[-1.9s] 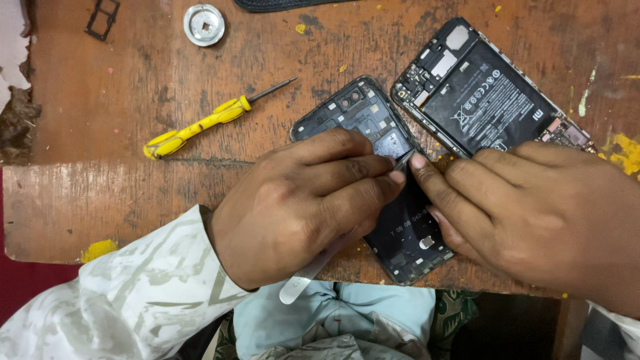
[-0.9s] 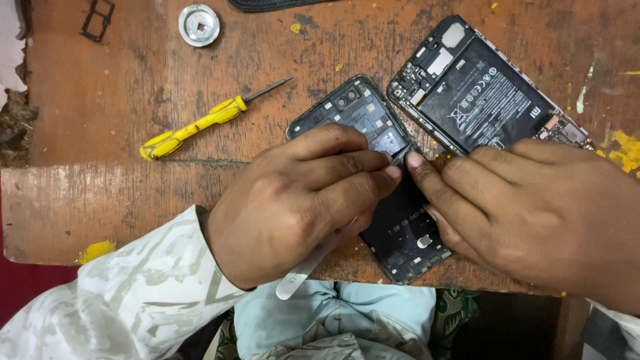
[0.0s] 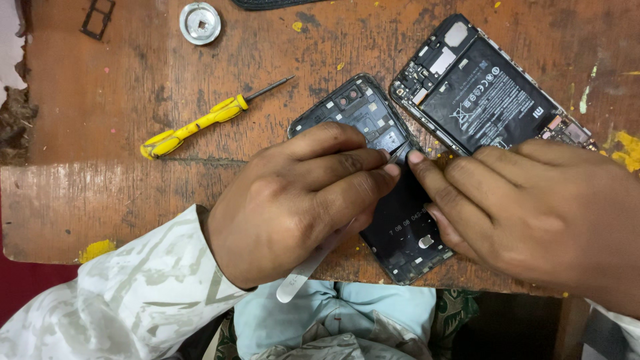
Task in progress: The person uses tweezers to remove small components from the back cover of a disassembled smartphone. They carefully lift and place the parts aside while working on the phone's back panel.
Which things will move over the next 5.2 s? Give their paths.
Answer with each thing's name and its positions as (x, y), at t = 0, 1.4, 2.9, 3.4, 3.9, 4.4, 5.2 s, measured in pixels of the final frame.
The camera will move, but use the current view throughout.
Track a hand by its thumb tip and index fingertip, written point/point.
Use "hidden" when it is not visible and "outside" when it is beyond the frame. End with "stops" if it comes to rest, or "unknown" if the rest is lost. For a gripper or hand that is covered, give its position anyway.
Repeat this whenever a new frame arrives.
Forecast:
metal tweezers: (338, 231) (340, 229) (348, 226) (348, 218) stops
left hand: (367, 205)/(393, 166) (369, 208)/(388, 172) (391, 202)/(393, 181) (394, 192)/(394, 175) (393, 196)/(391, 176) stops
right hand: (443, 220)/(420, 160) (436, 219)/(422, 160) (470, 207)/(435, 158) (465, 209)/(432, 162) (466, 210)/(433, 161) (463, 212)/(434, 157) (469, 211)/(433, 159)

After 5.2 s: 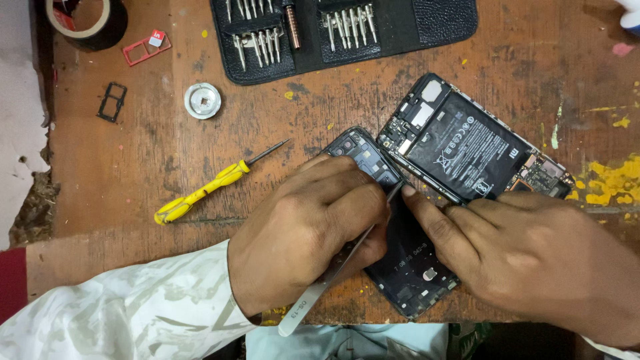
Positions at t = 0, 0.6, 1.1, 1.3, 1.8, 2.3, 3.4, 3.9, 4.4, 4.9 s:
right hand: (460, 242)/(420, 197) (461, 240)/(423, 197) (457, 246)/(423, 202) (445, 260)/(420, 203) (458, 253)/(426, 209) (462, 246)/(426, 200) (463, 245)/(425, 202) (453, 248)/(418, 205) (454, 249)/(420, 211) (453, 251)/(415, 206)

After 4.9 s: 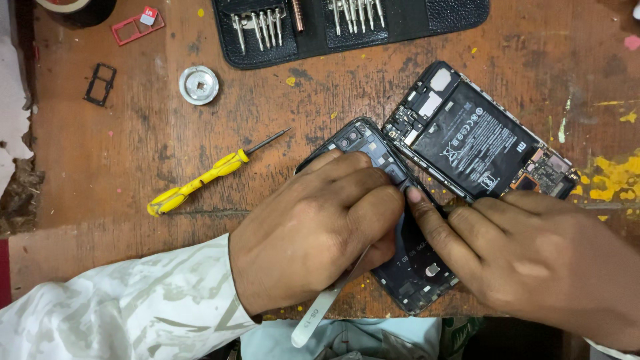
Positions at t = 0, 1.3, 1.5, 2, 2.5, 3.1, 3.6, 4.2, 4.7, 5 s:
metal tweezers: (348, 269) (347, 267) (346, 268) (347, 268) (350, 268) (342, 267) (335, 257) (339, 258) (345, 256) (346, 260)
left hand: (390, 248)/(389, 218) (388, 244)/(387, 217) (385, 246)/(384, 219) (386, 248)/(385, 222) (381, 248)/(387, 214) (385, 247)/(384, 217) (380, 232)/(372, 214) (377, 223)/(372, 207) (387, 230)/(380, 211) (393, 235)/(385, 215)
right hand: (458, 246)/(421, 201) (459, 254)/(426, 200) (462, 246)/(427, 197) (455, 261)/(426, 200) (463, 246)/(430, 198) (460, 250)/(428, 197) (447, 242)/(418, 183) (455, 255)/(419, 191) (477, 273)/(431, 209) (470, 269)/(430, 210)

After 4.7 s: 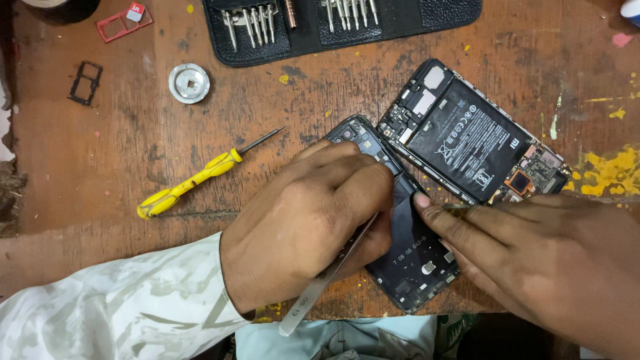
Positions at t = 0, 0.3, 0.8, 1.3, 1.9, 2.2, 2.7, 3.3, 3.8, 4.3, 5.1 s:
metal tweezers: (342, 256) (344, 260) (346, 261) (343, 261) (345, 262) (348, 263) (347, 262) (343, 257) (346, 257) (348, 261) (307, 208)
left hand: (384, 228)/(377, 209) (390, 233)/(382, 214) (385, 238)/(377, 214) (382, 235)/(378, 211) (381, 238)/(375, 214) (386, 243)/(379, 219) (384, 247)/(378, 221) (380, 231)/(376, 209) (383, 229)/(379, 207) (389, 240)/(378, 221) (368, 149)/(349, 137)
right hand: (471, 269)/(424, 207) (464, 265)/(424, 207) (463, 268)/(420, 207) (462, 269)/(421, 208) (461, 267)/(420, 207) (463, 266)/(423, 206) (461, 267)/(423, 209) (462, 267)/(422, 208) (460, 264)/(421, 207) (465, 269)/(426, 209) (549, 134)/(550, 109)

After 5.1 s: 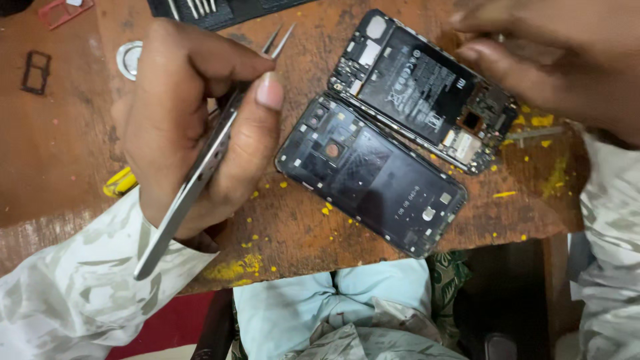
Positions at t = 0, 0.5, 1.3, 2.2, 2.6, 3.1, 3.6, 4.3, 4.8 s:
metal tweezers: (213, 150) (235, 144) (218, 134) (166, 85) (163, 87) (166, 89) (233, 196) (233, 172) (236, 178)
black phone back cover: (371, 176) (371, 176) (381, 160) (381, 152) (383, 155) (383, 155) (357, 174) (352, 178) (350, 179)
left hand: (265, 82)/(242, 72) (261, 112)/(247, 89) (263, 80)/(238, 69) (237, 61)/(251, 4) (231, 52)/(251, 3) (238, 59)/(252, 9) (293, 165)/(277, 138) (304, 146)/(281, 130) (302, 146)/(280, 134)
right hand: (477, 58)/(470, 30) (432, 178)/(403, 103) (329, 120)/(330, 90) (365, 91)/(345, 99) (370, 90)/(347, 96) (369, 92)/(345, 98) (350, 158)/(321, 102) (332, 167)/(303, 99) (331, 167)/(306, 121)

